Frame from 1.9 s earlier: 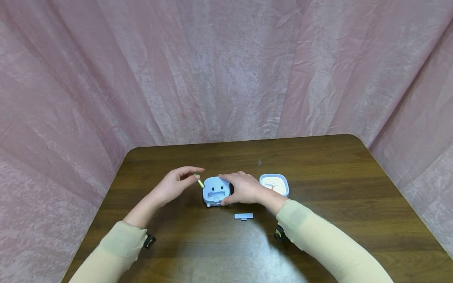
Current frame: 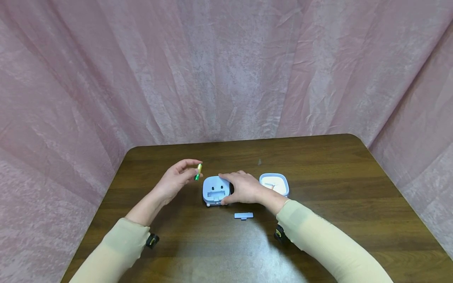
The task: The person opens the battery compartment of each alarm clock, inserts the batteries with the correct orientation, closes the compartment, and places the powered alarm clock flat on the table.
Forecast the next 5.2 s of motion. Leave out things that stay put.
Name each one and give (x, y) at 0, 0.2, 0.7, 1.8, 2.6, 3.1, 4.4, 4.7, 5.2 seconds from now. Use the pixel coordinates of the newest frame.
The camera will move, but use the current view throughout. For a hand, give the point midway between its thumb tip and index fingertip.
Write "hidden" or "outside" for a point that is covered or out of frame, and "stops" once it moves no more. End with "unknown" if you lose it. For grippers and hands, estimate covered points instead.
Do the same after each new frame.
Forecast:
green and yellow battery: (199, 172) (200, 173) (212, 183) (218, 192) (220, 193) (221, 194) (217, 194) stops
left hand: (199, 166) (202, 166) (213, 180) (220, 189) (221, 192) (222, 194) (219, 195) (219, 196) (216, 198)

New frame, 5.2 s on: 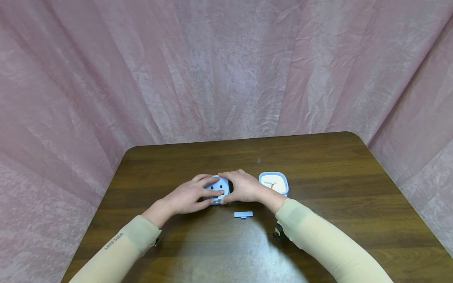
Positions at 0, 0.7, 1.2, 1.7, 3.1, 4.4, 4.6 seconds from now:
left hand: (215, 197) (208, 187) stops

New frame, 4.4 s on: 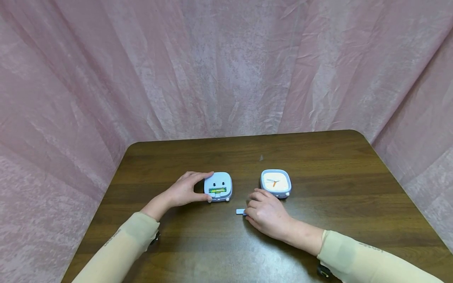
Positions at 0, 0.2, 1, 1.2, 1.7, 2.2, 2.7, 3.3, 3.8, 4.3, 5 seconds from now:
light blue battery cover: (242, 211) (242, 211) (241, 212) (239, 210) (227, 196) (217, 194) stops
right hand: (245, 214) (245, 214) (244, 212) (243, 208) (233, 193) (222, 190) (218, 192) (219, 191) (219, 191) (218, 192) (218, 197)

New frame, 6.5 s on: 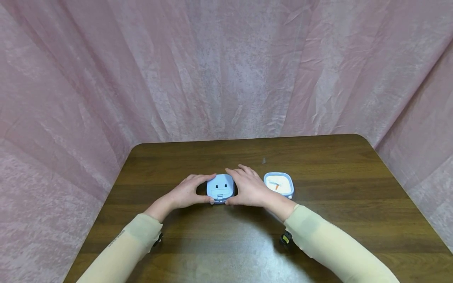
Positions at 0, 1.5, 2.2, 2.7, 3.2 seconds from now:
light blue alarm clock: (220, 189) (220, 189) (221, 184) (223, 184) (225, 178)
light blue battery cover: (220, 193) (220, 193) (221, 188) (223, 187) (225, 181)
left hand: (213, 187) (213, 186) (214, 181) (215, 180) (208, 176)

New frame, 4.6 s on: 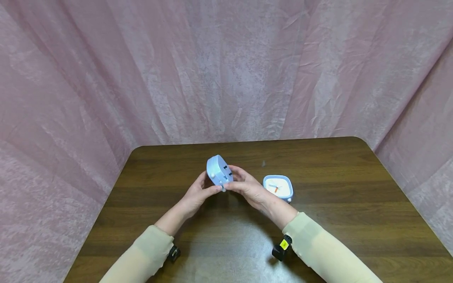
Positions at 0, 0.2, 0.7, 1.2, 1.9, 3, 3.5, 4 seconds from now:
light blue alarm clock: (219, 172) (220, 172) (219, 175) (220, 181) (221, 185) (224, 190) stops
left hand: (216, 177) (215, 175) (214, 177) (214, 181) (217, 184) stops
right hand: (224, 175) (224, 175) (228, 167) (223, 175) (223, 183) (227, 187) stops

